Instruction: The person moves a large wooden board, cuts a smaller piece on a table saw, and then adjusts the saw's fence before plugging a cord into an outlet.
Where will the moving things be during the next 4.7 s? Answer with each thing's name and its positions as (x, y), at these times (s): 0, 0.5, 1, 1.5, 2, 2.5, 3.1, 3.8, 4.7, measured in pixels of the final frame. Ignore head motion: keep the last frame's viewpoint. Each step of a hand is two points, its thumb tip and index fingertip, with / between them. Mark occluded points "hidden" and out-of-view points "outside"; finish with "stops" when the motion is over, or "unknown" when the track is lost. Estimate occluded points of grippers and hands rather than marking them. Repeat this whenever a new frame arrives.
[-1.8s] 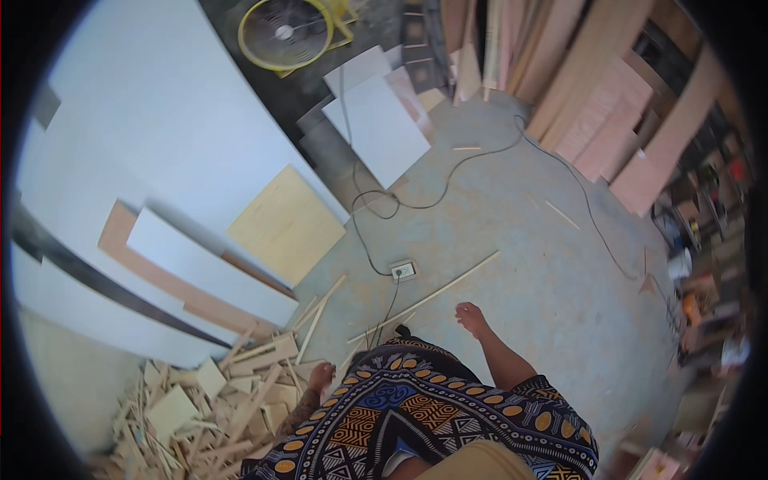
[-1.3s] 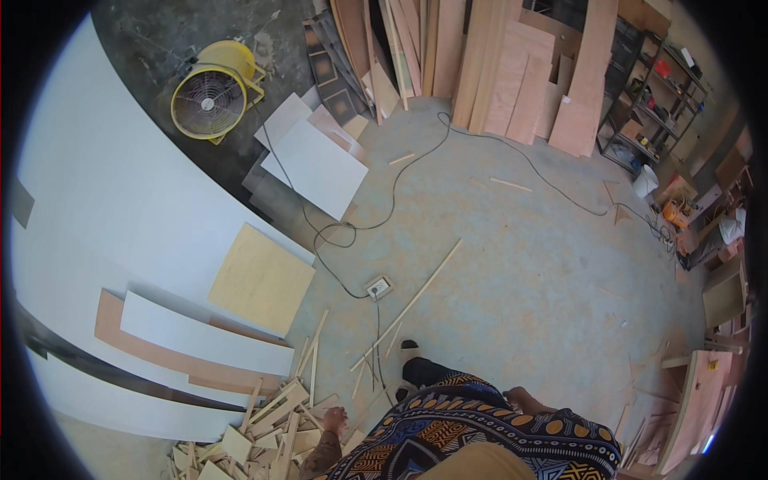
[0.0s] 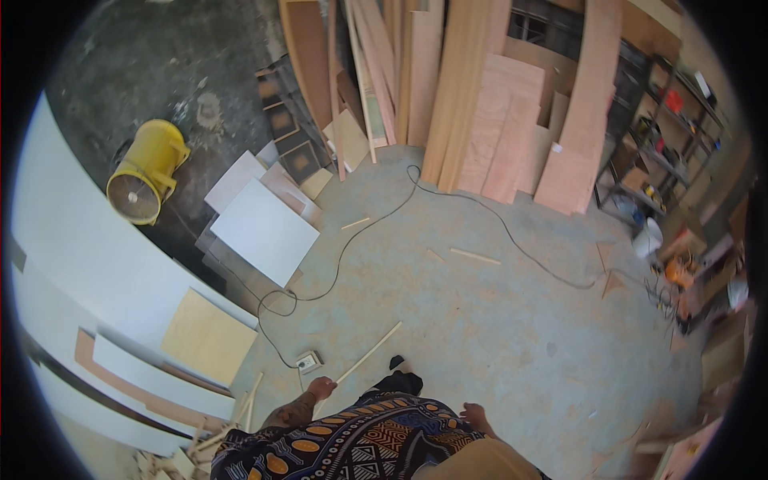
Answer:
left hand: (333, 383)/(329, 384) (386, 345)/(378, 343) (543, 463)/(543, 461) (561, 441)/(558, 439) outside outside unknown
right hand: (458, 404)/(458, 407) (498, 308)/(488, 304) (450, 295)/(450, 300) (496, 400)/(491, 401) outside outside outside outside outside

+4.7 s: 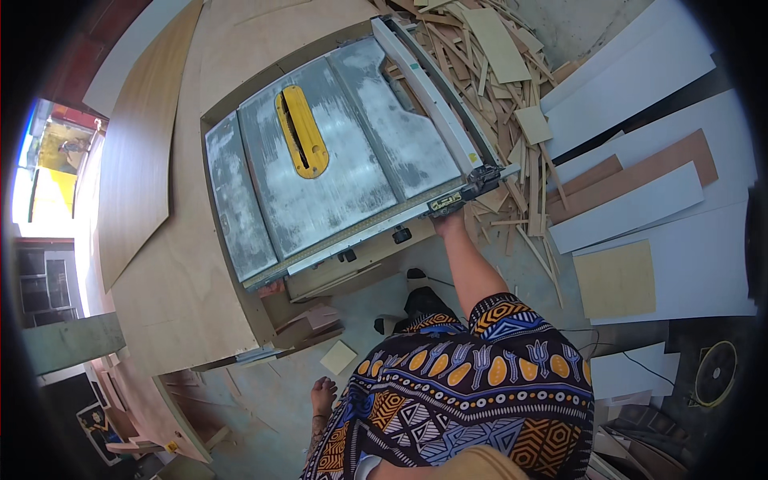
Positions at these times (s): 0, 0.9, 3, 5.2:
table saw rip fence: (432, 98) (431, 104) (471, 102) (486, 70)
left hand: (330, 380)/(329, 378) (336, 338)/(337, 335) (401, 401)/(402, 399) (361, 375)/(355, 371)
right hand: (456, 191)/(440, 186) (446, 225)/(458, 218) (430, 232)/(430, 236) (447, 258)/(445, 266)

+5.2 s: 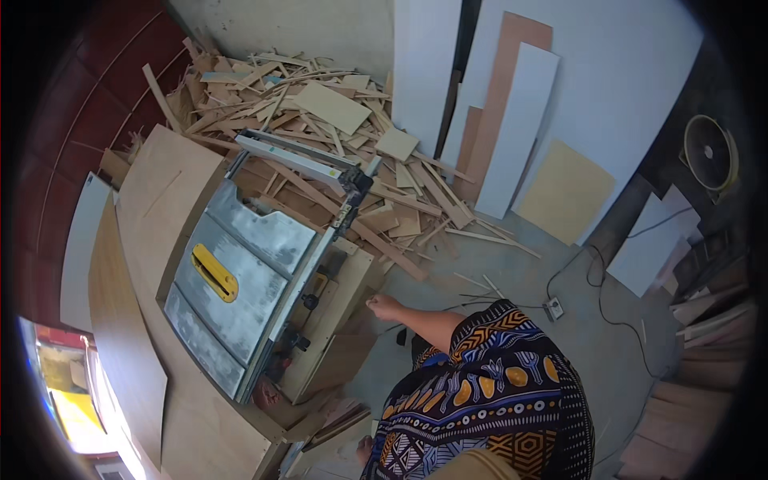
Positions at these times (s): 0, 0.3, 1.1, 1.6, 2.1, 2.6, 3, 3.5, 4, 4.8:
black fan power cord with plug: (604, 254) (604, 254) (604, 254) (604, 254) (604, 254) (604, 254) (576, 258) (577, 279) (578, 287) (573, 294)
left hand: (374, 434)/(369, 433) (370, 427)/(365, 423) (527, 320)/(522, 321) (621, 269)/(618, 267) (613, 236)/(612, 235) (602, 269)/(608, 270) (576, 260)/(578, 263) (579, 280)/(579, 274) (579, 288)/(576, 285) (571, 297)/(567, 292)
right hand: (366, 304)/(373, 311) (517, 319)/(517, 324) (604, 376)/(597, 379) (612, 383)/(606, 382) (603, 339)/(597, 337) (591, 315)/(585, 313) (590, 317)/(585, 316) (590, 317)/(585, 315) (586, 322)/(582, 320) (588, 326)/(585, 325)

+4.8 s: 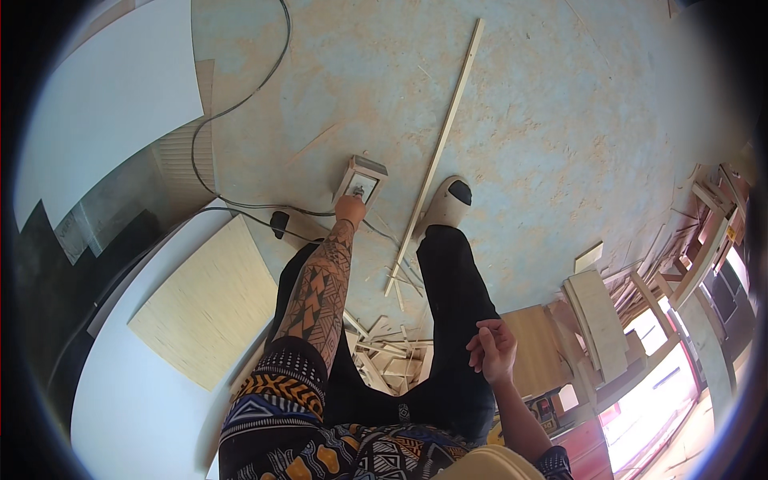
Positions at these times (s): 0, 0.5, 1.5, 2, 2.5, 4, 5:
black fan power cord with plug: (353, 199) (355, 199) (343, 188) (310, 186) (283, 177) hidden hidden
wooden power outlet box: (361, 181) (361, 181) (350, 176) (315, 171) (288, 158) hidden hidden
left hand: (359, 194)/(357, 207) (363, 193)/(359, 204) (355, 187)/(351, 196) (316, 185)/(316, 192) (343, 205)/(317, 182) (720, 241)/(717, 233) (640, 369)/(639, 361)
right hand: (484, 329)/(481, 328) (490, 326)/(486, 326) (484, 332)/(483, 332) (471, 341)/(473, 338) (472, 345)/(478, 340) (601, 374)/(593, 375) (540, 416)/(540, 410)

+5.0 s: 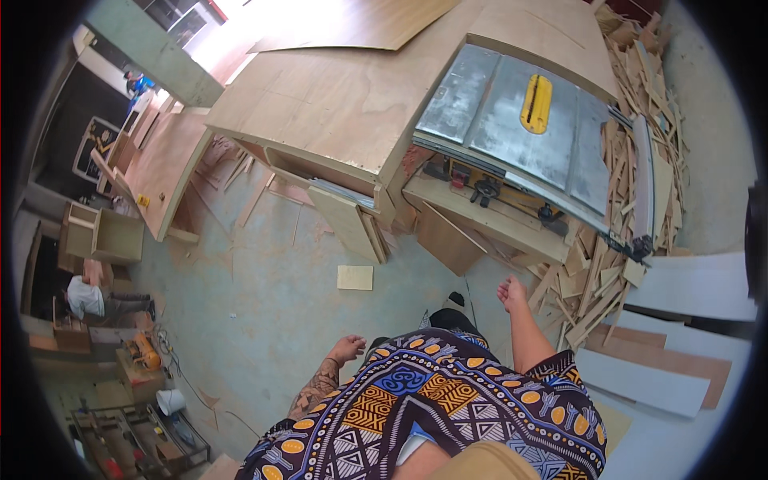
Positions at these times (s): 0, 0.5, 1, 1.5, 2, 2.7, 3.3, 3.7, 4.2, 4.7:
left hand: (361, 342)/(362, 341) (348, 328)/(348, 328) (325, 403)/(326, 407) (260, 358)/(264, 358) (222, 357)/(227, 359) (182, 321)/(184, 323) (158, 251)/(161, 253) (160, 225)/(162, 227) (160, 192)/(157, 187) (169, 193)/(168, 191)
right hand: (508, 277)/(504, 279) (484, 294)/(486, 296) (396, 264)/(400, 267) (300, 297)/(308, 297) (228, 252)/(235, 254) (204, 240)/(206, 242) (185, 198)/(189, 200) (189, 185)/(192, 187) (172, 217)/(174, 221) (167, 229)/(171, 233)

